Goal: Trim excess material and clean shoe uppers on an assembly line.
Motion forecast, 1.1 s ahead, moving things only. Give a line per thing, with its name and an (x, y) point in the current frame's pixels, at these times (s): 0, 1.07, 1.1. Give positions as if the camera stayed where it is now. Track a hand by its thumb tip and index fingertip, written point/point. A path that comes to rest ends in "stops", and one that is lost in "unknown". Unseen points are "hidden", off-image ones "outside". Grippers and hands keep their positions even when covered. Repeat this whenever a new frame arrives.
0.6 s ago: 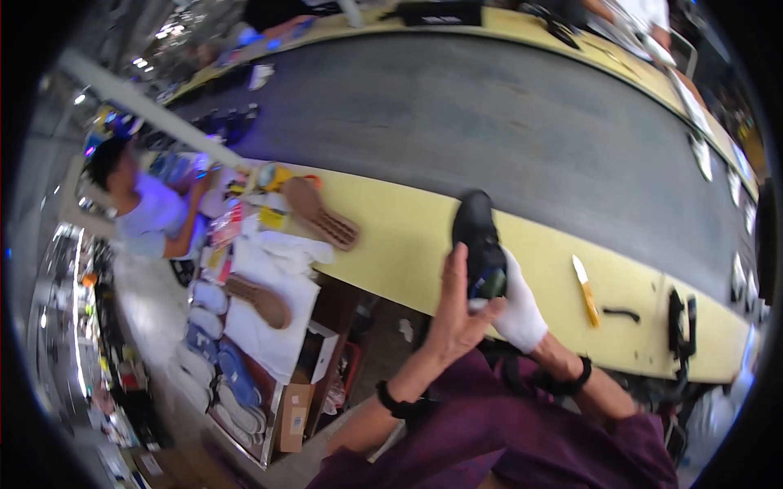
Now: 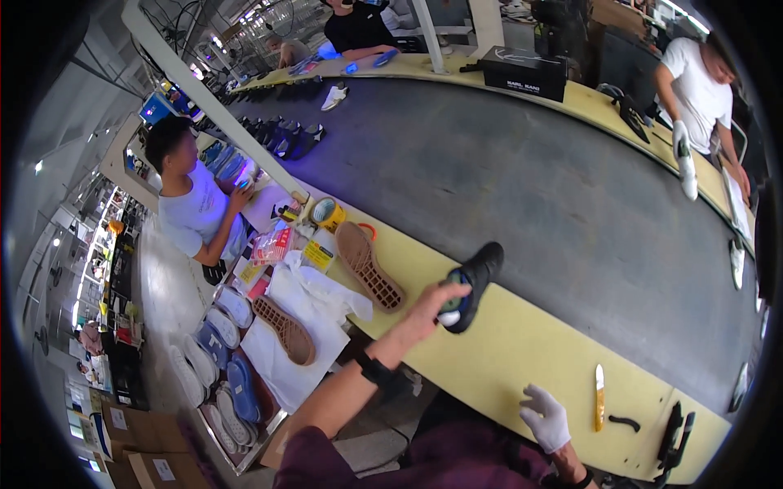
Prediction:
black sneaker: (472, 285) (443, 188) (443, 188)
left hand: (463, 288)/(466, 291) (458, 259)/(451, 226) (461, 278)/(458, 244)

